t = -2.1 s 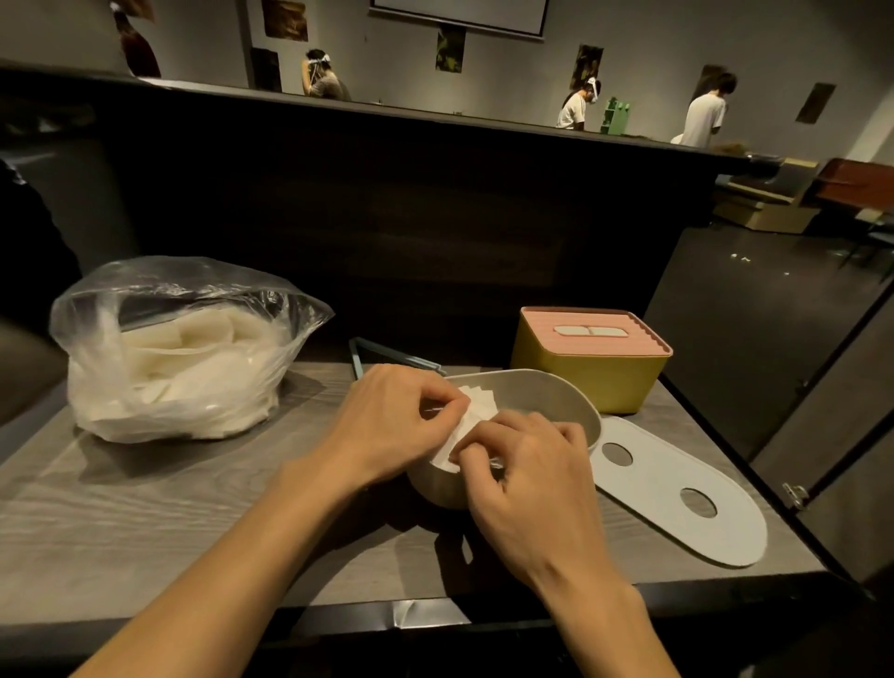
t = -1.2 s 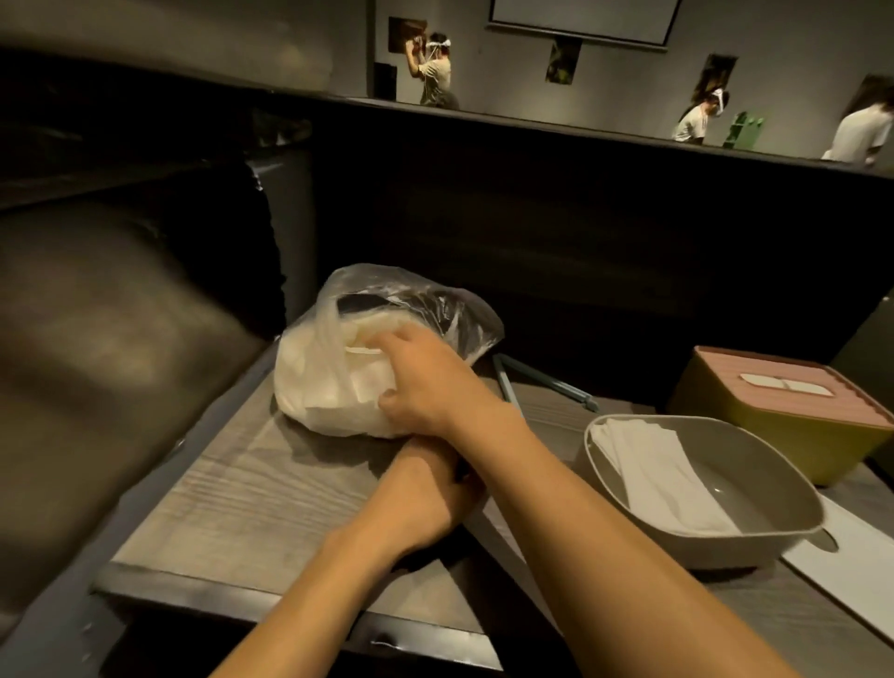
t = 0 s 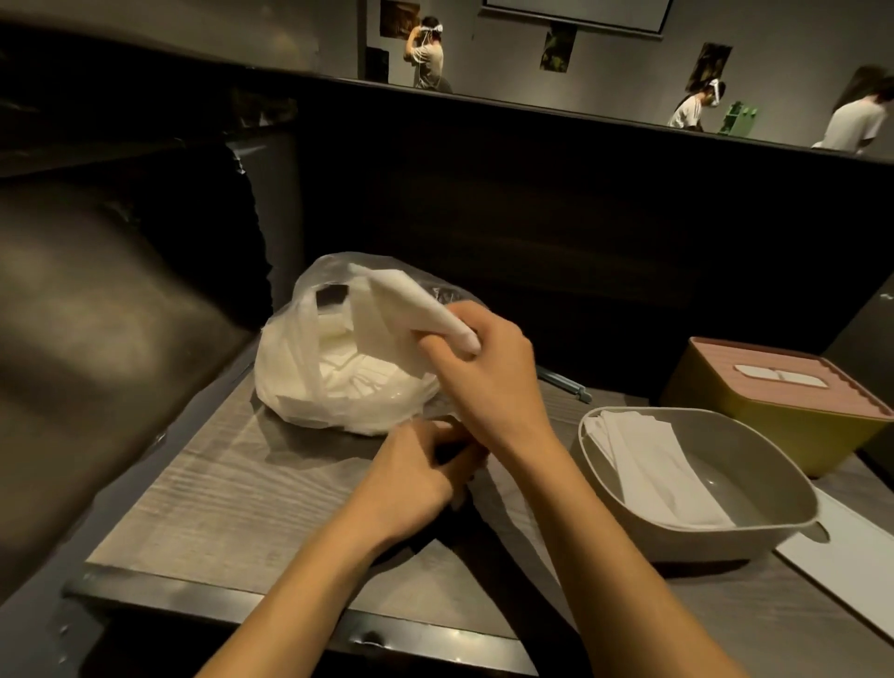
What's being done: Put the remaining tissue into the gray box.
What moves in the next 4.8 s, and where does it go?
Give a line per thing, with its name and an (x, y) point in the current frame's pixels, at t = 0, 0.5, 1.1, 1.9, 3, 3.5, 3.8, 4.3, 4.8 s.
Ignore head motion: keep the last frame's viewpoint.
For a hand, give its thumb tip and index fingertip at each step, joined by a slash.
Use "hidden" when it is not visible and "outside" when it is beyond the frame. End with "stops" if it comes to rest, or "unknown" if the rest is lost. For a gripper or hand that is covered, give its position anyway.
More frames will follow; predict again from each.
white tissue stack: (405, 316) (451, 442) (452, 444) (449, 439) (476, 442) (431, 463) (431, 485) (423, 499) (423, 502)
left hand: (480, 448)/(488, 459) (403, 369)/(468, 409) (465, 450)/(462, 420) (429, 429)/(462, 412) (432, 412)/(475, 423) (429, 445)/(457, 430) (420, 446)/(442, 431) (433, 453)/(446, 436) (422, 450)/(445, 429)
right hand: (427, 335)/(418, 330) (478, 437)/(476, 412) (489, 441)/(474, 407) (492, 415)/(491, 438) (526, 393)/(526, 378) (452, 424)/(452, 395) (375, 357)/(380, 338) (343, 332)/(385, 296) (348, 322)/(346, 327)

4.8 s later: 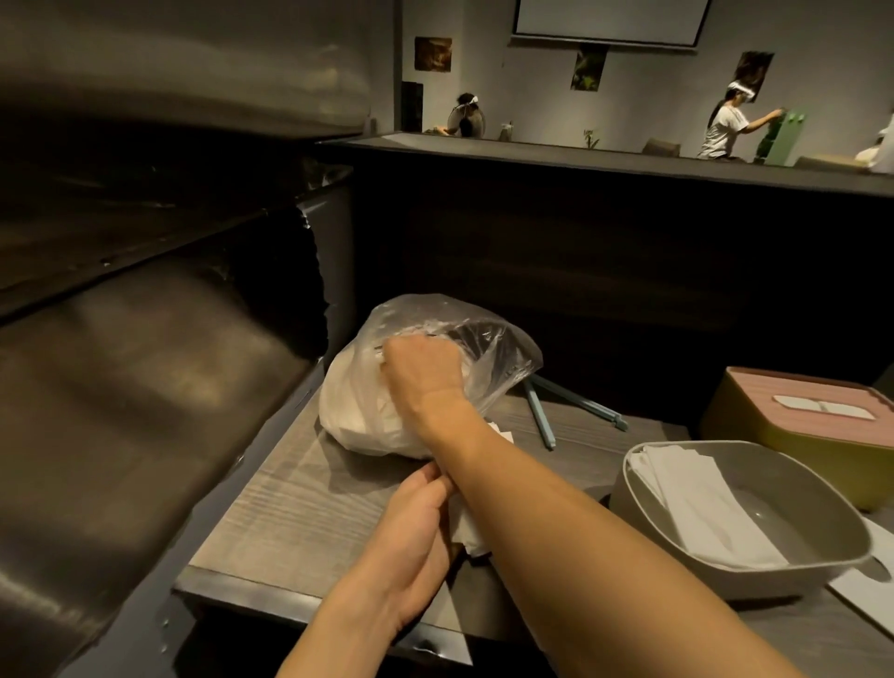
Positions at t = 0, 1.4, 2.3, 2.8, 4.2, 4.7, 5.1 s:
white tissue stack: (469, 520) (482, 468) (474, 496) (473, 500) (494, 495) (511, 480) (505, 461)
left hand: (467, 473)/(488, 454) (470, 464)/(488, 446) (443, 441)/(488, 438) (480, 462)/(467, 442) (474, 467)/(497, 449) (520, 520)/(522, 480) (477, 479)/(490, 453)
right hand: (398, 354)/(395, 358) (524, 448)/(517, 477) (508, 460)/(491, 444) (502, 472)/(509, 425) (527, 436)/(517, 422) (567, 387)/(566, 355) (552, 397)/(554, 361)

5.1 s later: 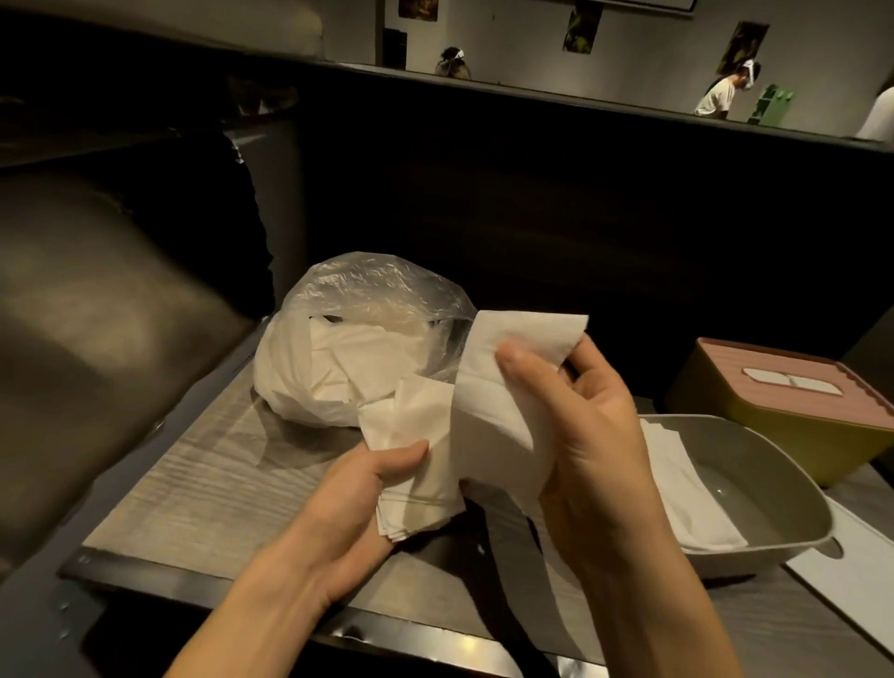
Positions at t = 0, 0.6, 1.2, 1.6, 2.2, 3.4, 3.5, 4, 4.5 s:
white tissue stack: (454, 433) (426, 458) (427, 460) (427, 457) (423, 464) (457, 468) (456, 469) (441, 453) (603, 438)
left hand: (426, 452)/(444, 424) (428, 427)/(440, 411) (400, 410)/(447, 413) (435, 441)/(455, 423) (367, 388)/(458, 411) (411, 477)/(414, 396) (419, 477)/(417, 389) (415, 448)/(393, 386) (576, 384)/(554, 343)
right hand: (505, 363)/(512, 321) (471, 434)/(447, 409) (477, 418)/(469, 409) (466, 400)/(473, 387) (450, 411)/(442, 410) (487, 484)/(493, 409) (484, 483)/(493, 400) (470, 469)/(484, 406) (660, 448)/(675, 407)

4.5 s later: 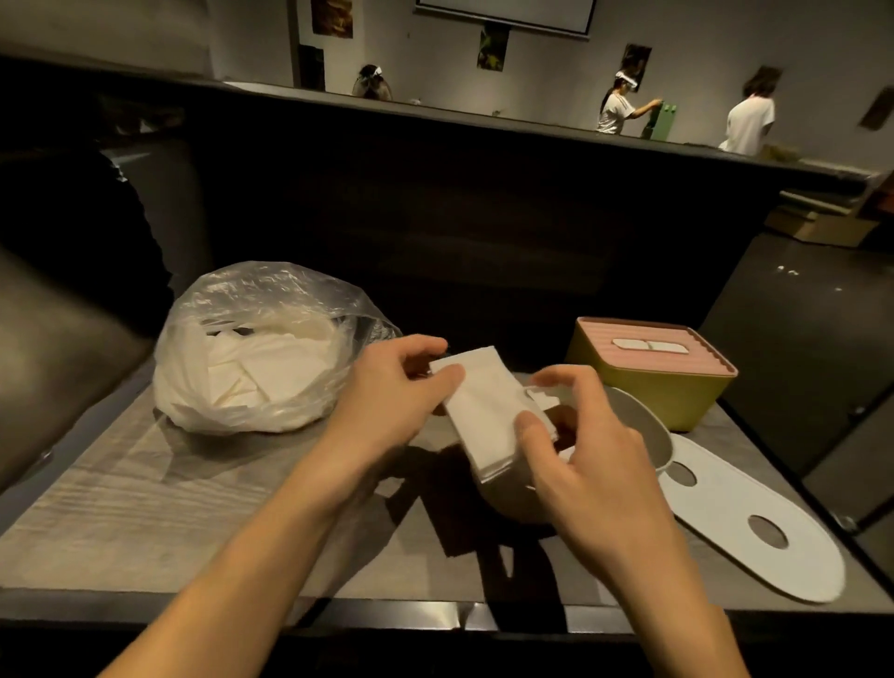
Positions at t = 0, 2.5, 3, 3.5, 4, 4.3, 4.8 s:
white tissue stack: (490, 410) (546, 430) stops
white tissue stack: hidden hidden hidden (291, 368) (382, 396) (364, 406) (359, 434)
right hand: (518, 406)/(527, 370) (221, 393)/(235, 348) (217, 360)/(217, 350) (309, 325)/(291, 343) (393, 370)/(369, 376) (371, 383)/(349, 371) (377, 385)/(358, 381)

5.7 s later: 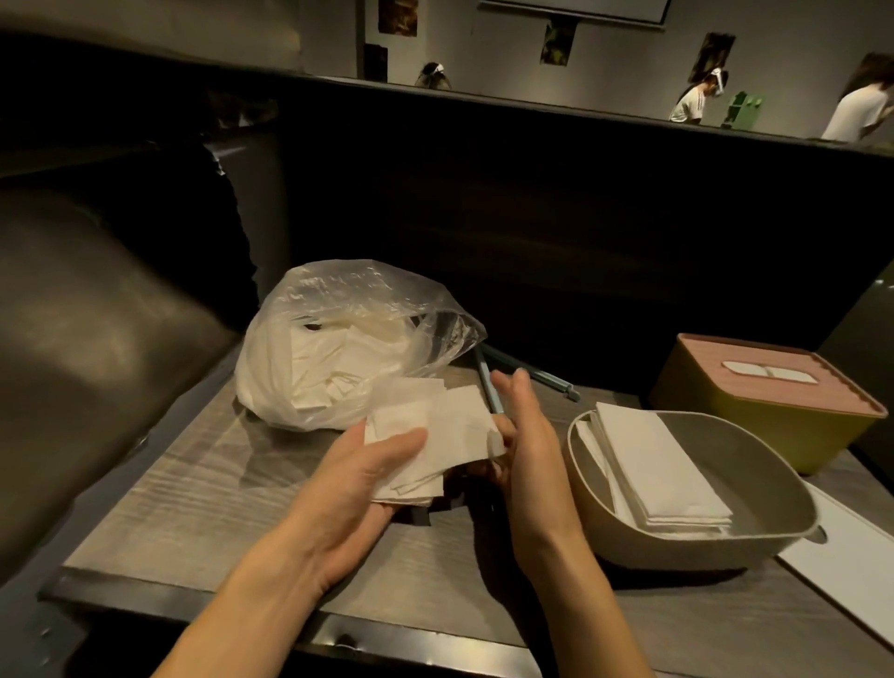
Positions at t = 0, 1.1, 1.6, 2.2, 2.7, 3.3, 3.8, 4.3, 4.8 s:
white tissue stack: (430, 439) (407, 484) (405, 486) (403, 480) (407, 483) (406, 425) (435, 401) (431, 438) (437, 438)
left hand: (419, 427)/(434, 406) (415, 451)/(435, 428) (418, 451)/(432, 423) (413, 450)/(434, 416) (414, 444)/(430, 417) (417, 432)/(439, 413) (417, 446)/(437, 423) (429, 451)/(451, 419) (452, 480)/(446, 429)
right hand: (497, 378)/(466, 369) (357, 370)/(342, 328) (319, 340)/(311, 333) (302, 339)/(295, 336) (332, 333)/(326, 342) (419, 311)/(407, 298) (480, 354)/(457, 342) (482, 395)/(471, 387) (488, 366)/(479, 362)

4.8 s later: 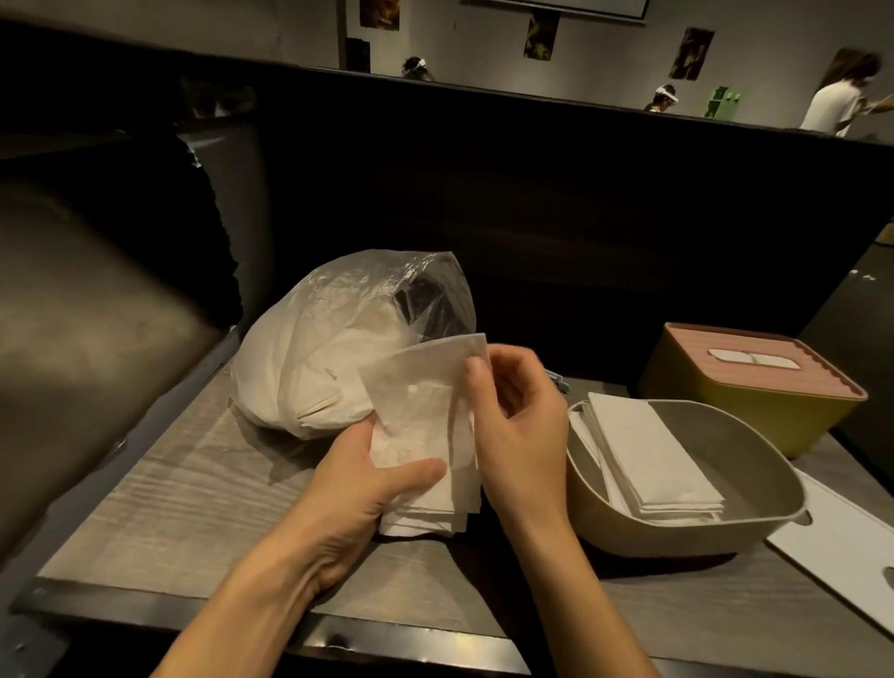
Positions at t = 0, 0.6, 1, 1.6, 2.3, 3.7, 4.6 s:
white tissue stack: (426, 433) (419, 449) (411, 435) (412, 439) (413, 435) (429, 483) (437, 490)
left hand: (443, 475)/(436, 424) (412, 402)/(445, 402) (394, 398)/(430, 395) (394, 396)/(429, 391) (367, 374)/(432, 385) (388, 520)/(375, 379) (395, 516)/(401, 407)
right hand: (477, 359)/(467, 354) (454, 379)/(440, 364) (463, 395)/(447, 406) (449, 388)/(442, 391) (431, 398)/(423, 401) (464, 505)/(478, 395) (466, 509)/(467, 405)

